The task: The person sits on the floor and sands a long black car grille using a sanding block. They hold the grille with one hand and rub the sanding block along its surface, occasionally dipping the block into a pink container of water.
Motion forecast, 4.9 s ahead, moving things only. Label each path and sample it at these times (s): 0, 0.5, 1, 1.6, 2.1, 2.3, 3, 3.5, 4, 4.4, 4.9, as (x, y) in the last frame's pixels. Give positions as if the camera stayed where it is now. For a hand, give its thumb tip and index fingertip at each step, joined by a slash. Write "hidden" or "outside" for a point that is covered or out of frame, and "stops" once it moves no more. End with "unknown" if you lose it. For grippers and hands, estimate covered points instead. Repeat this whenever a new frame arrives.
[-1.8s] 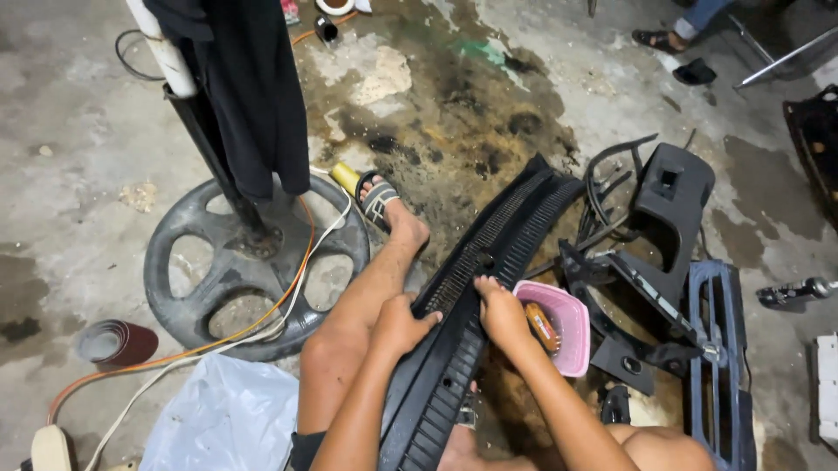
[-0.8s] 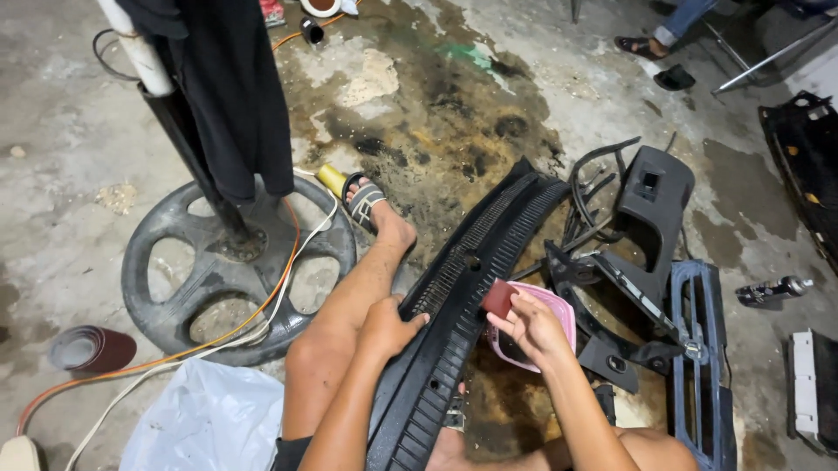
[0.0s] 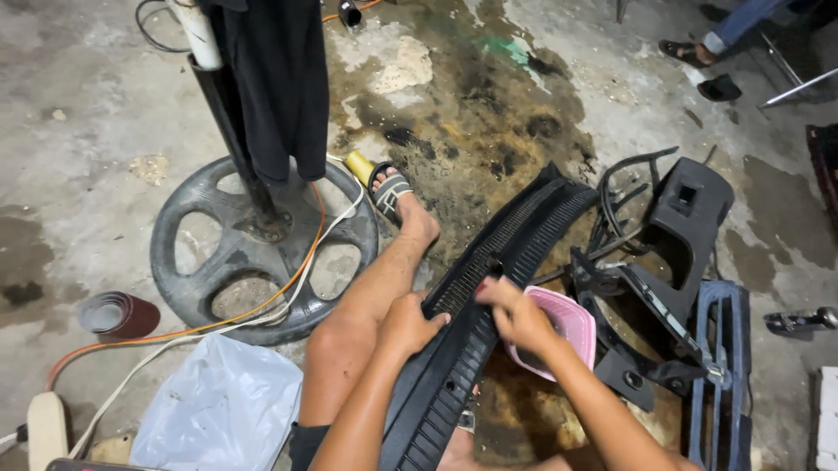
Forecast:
reddish-brown sanding block: (484, 287) (490, 280) (482, 292) (472, 306) (492, 275) (481, 293) (526, 363) (541, 339) (528, 346) (537, 330) (447, 359)
right hand: (496, 305)/(476, 297) (505, 297)/(483, 288) (485, 326)/(462, 318) (486, 318)/(464, 310) (499, 283)/(485, 278) (494, 308)/(474, 300) (540, 364)/(529, 346) (550, 337)/(543, 325) (520, 349)/(522, 331) (538, 334)/(536, 318) (463, 374)/(438, 369)

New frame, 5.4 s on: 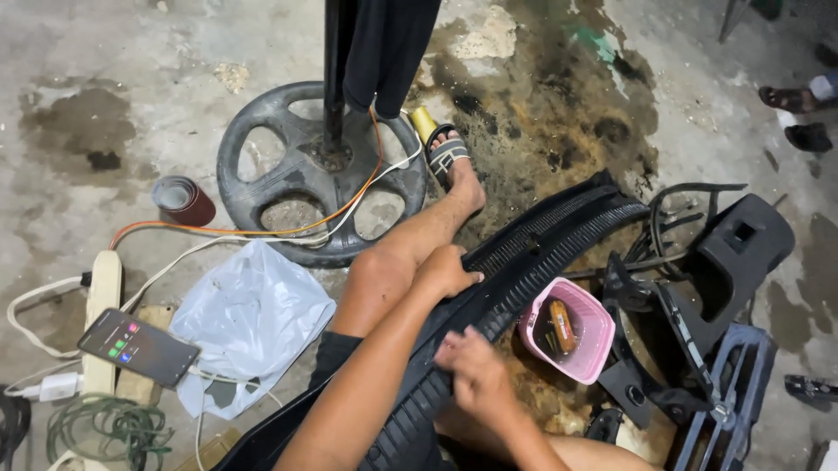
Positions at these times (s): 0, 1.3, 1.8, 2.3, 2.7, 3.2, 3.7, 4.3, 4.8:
reddish-brown sanding block: (448, 343) (454, 339) (494, 297) (458, 328) (482, 305) (447, 338) (482, 302) (487, 311) (468, 325)
left hand: (483, 276)/(462, 248) (482, 277)/(460, 256) (479, 278)/(460, 266) (479, 275)/(464, 266) (478, 277)/(456, 259) stops
right hand: (464, 365)/(438, 363) (461, 359)/(445, 358) (494, 317)/(479, 303) (465, 353)/(443, 347) (488, 324)/(468, 312) (453, 361)/(437, 355) (488, 320)/(470, 311) (495, 330)/(477, 324) (484, 339)/(460, 338)

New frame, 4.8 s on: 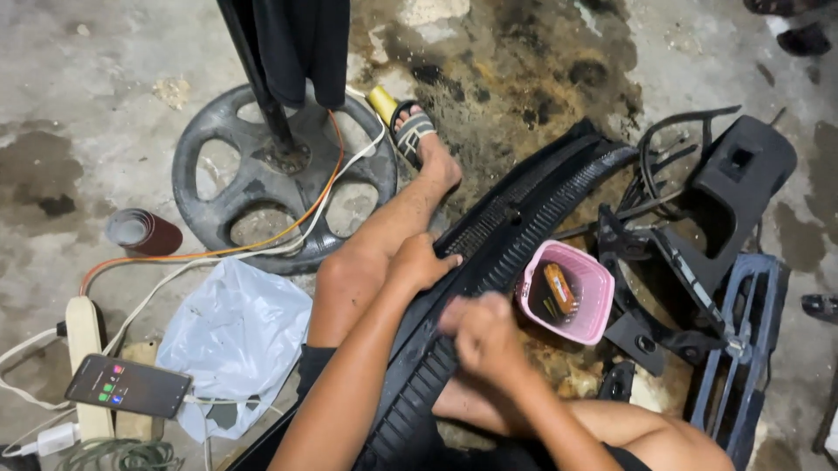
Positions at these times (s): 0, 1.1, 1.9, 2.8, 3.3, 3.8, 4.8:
long black car grille: (477, 266) (475, 263) (474, 236) (482, 233) (495, 248) (483, 251) (478, 251)
reddish-brown sanding block: (450, 313) (560, 318) (527, 318) (488, 319) (534, 307) (541, 308) (441, 307)
left hand: (463, 259)/(437, 242) (456, 255)/(436, 241) (441, 216)/(434, 231) (422, 273)/(404, 263) (449, 283)/(445, 242) (452, 291)/(435, 257) (450, 274)/(438, 258)
right hand: (469, 324)/(444, 327) (564, 329)/(570, 304) (535, 327)/(532, 304) (495, 327)/(493, 305) (540, 310)/(541, 295) (546, 291)/(538, 294) (454, 322)/(434, 320)

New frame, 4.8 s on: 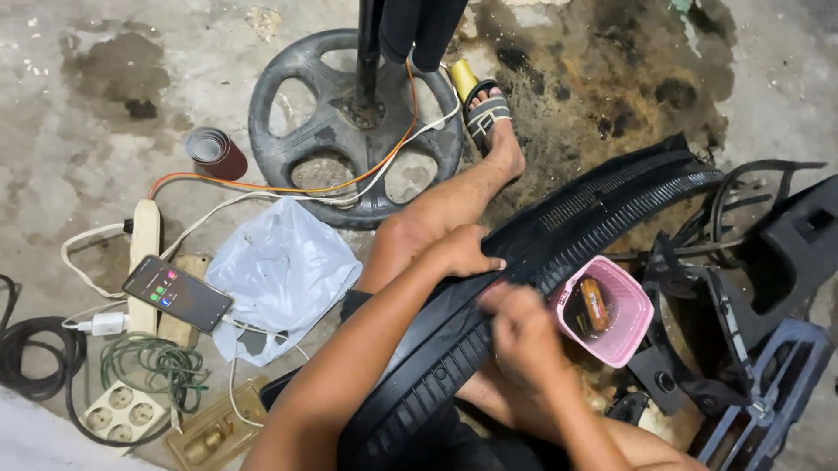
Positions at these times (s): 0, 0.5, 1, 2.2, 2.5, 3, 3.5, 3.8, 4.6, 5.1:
reddish-brown sanding block: (492, 293) (502, 294) (466, 321) (452, 348) (443, 351) (520, 276) (480, 316) (490, 302) (498, 297) (603, 301)
right hand: (502, 310)/(482, 304) (504, 304)/(493, 307) (466, 333)/(460, 342) (458, 374)/(445, 364) (440, 380)/(436, 384) (521, 290)/(508, 288) (485, 333)/(468, 336) (496, 317)/(484, 312) (495, 311)/(487, 319) (615, 309)/(609, 295)

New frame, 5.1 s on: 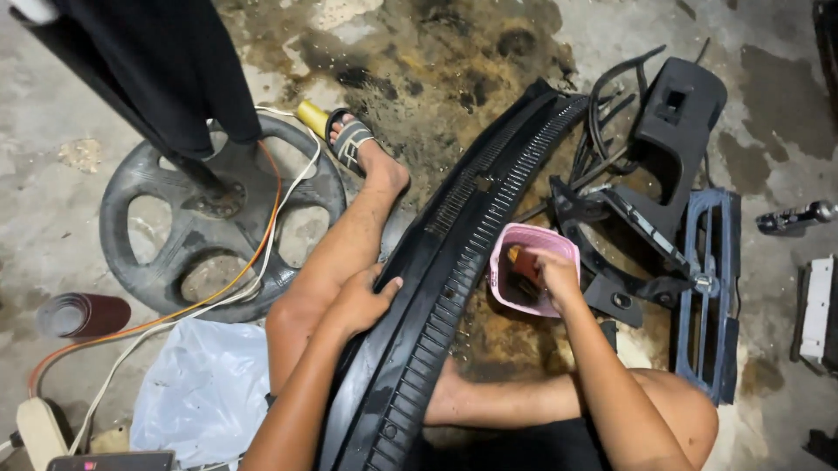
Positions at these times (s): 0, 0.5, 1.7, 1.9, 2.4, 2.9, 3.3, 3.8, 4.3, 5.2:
reddish-brown sanding block: (526, 264) (508, 285) (451, 257) (452, 259) (476, 227) (530, 262) (521, 277) (526, 274) (531, 269) (509, 283)
left hand: (400, 279)/(394, 271) (398, 277)/(391, 275) (407, 295)/(390, 282) stops
right hand: (539, 267)/(529, 256) (519, 286)/(509, 274) (465, 271)/(446, 263) (469, 276)/(446, 265) (476, 231)/(470, 229) (540, 263)/(539, 246) (529, 276)/(523, 258) (534, 278)/(527, 255) (532, 269)/(530, 251) (516, 281)/(511, 272)

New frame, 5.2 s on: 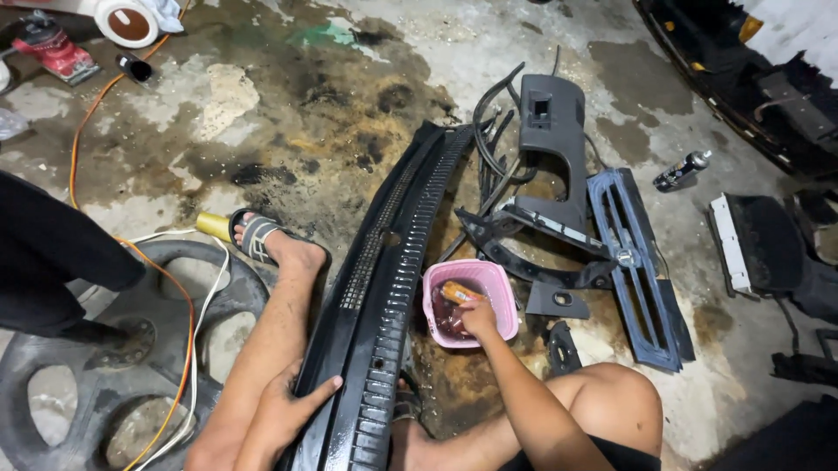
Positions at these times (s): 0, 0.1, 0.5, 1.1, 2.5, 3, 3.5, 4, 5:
reddish-brown sanding block: (458, 318) (461, 313) (427, 291) (381, 337) (361, 362) (358, 396) (345, 456) outside (399, 356)
left hand: (339, 377)/(327, 364) (340, 378)/(328, 365) (341, 376)/(329, 363) (344, 376)/(334, 361) (347, 378)/(335, 364) (347, 376)/(336, 349) (347, 376)/(331, 361) (346, 373)/(331, 359) (337, 359)/(316, 344)
right hand: (464, 314)/(457, 306) (467, 308)/(457, 304) (432, 300)/(416, 294) (396, 358)/(372, 349) (380, 375)/(356, 378) (364, 425)/(344, 415) (372, 465)/outside outside (414, 366)/(401, 350)

